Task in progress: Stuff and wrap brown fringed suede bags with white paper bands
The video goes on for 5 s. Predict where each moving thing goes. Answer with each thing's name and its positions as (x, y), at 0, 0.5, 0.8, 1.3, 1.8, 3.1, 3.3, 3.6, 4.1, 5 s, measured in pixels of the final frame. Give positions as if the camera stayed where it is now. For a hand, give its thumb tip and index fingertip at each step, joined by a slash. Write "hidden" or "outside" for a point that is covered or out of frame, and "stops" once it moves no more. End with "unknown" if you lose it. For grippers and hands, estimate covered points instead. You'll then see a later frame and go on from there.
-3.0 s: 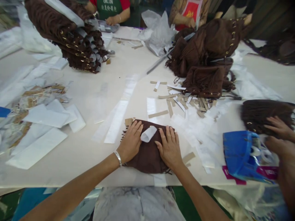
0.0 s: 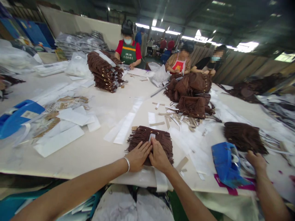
white paper band: (152, 118) (152, 118) (152, 118) (149, 173) (148, 185) (150, 174) (150, 172) (151, 153) (152, 153) (150, 155)
left hand: (145, 164)/(153, 147) (144, 166)/(153, 149) (144, 166)/(153, 149) (144, 165)/(154, 151) (144, 164)/(153, 151) (146, 165)/(153, 151) (146, 165)/(153, 151) (146, 167)/(152, 152) (148, 153)/(151, 150) (152, 147)/(155, 143)
right hand: (152, 152)/(153, 138) (152, 192)/(143, 184) unknown

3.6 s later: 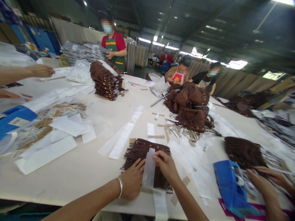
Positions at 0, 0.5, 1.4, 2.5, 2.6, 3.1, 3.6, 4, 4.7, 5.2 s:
white paper band: (149, 170) (150, 169) (149, 171) (150, 164) (150, 164) (150, 167) (146, 171) (147, 168) (149, 166) (150, 162)
tan cardboard strip: (156, 137) (156, 137) (156, 137) (165, 125) stops
left hand: (144, 191)/(152, 171) (147, 173)/(151, 168) (151, 165)/(155, 160) (153, 165)/(153, 157) (153, 166)/(153, 157) (152, 165)/(154, 156) (152, 166)/(155, 156) (152, 167)/(155, 156) (152, 164)/(155, 155) (149, 164)/(151, 160)
right hand: (154, 157)/(153, 159) (156, 154)/(155, 155) (157, 153)/(156, 154) (170, 131)/(170, 126) (163, 132)/(163, 128) (160, 129)/(160, 127) (154, 129)/(153, 127) (151, 127)/(151, 126) (158, 140)/(158, 140) (154, 163)/(152, 162)

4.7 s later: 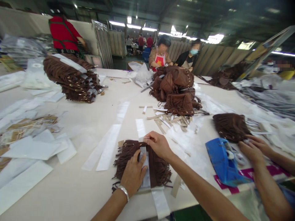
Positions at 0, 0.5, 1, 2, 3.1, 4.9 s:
left hand: (145, 167)/(147, 155) (142, 167)/(144, 161) (138, 162)/(143, 155) (138, 152)/(140, 155) (143, 165)/(144, 160) (141, 167)/(144, 163)
right hand: (146, 140)/(145, 140) (146, 165)/(144, 164) (145, 169)/(143, 165) (145, 171)/(142, 166) (147, 176)/(145, 169) unknown

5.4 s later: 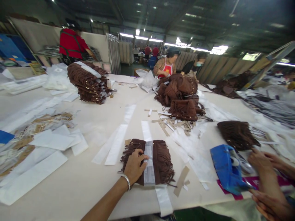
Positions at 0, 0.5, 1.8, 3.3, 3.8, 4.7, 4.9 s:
left hand: (145, 163)/(149, 159) (144, 163)/(148, 159) (144, 162)/(146, 159) (146, 160)/(148, 159) (146, 161)/(147, 159) (144, 138)/(142, 141) (144, 138)/(142, 140)

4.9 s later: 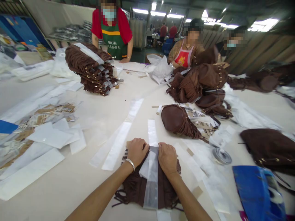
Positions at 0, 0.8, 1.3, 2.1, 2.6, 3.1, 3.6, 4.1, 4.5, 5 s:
brown fringed suede bag: (150, 177) (153, 181) (152, 181) (146, 175) (144, 202) (146, 219) (134, 218) outside outside outside
white paper band: (152, 176) (155, 184) (155, 183) (147, 175) (144, 205) outside (130, 216) (122, 219) outside outside
left hand: (148, 145)/(146, 147) (146, 172)/(149, 168) (151, 171)/(147, 176) (148, 177)/(146, 168) (133, 208)/(134, 213) (136, 212)/(141, 204) (117, 198)/(130, 179) (114, 203)/(122, 184) (123, 213)/(128, 193) outside/(122, 200)
right hand: (160, 146)/(159, 146) (161, 178)/(160, 171) (162, 174)/(159, 167) (155, 155)/(152, 149) (138, 152)/(147, 152) (148, 153)/(147, 156) (144, 137)/(148, 143) (145, 136)/(143, 144) (163, 162)/(157, 157) (157, 160)/(153, 152)

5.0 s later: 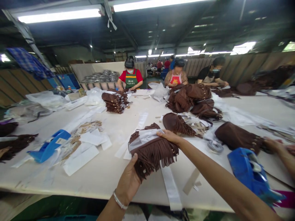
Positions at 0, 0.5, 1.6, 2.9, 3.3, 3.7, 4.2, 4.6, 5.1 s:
brown fringed suede bag: (152, 149) (151, 149) (140, 140) (116, 119) (114, 120) stops
white paper band: (145, 139) (145, 137) (138, 133) (115, 114) (114, 115) stops
left hand: (139, 154)/(141, 149) (144, 159)/(141, 150) (128, 142)/(131, 139) (111, 114)/(110, 116) unknown
right hand: (157, 133)/(156, 135) (156, 133)/(156, 132) (147, 126)/(146, 125) (123, 109)/(121, 112) unknown

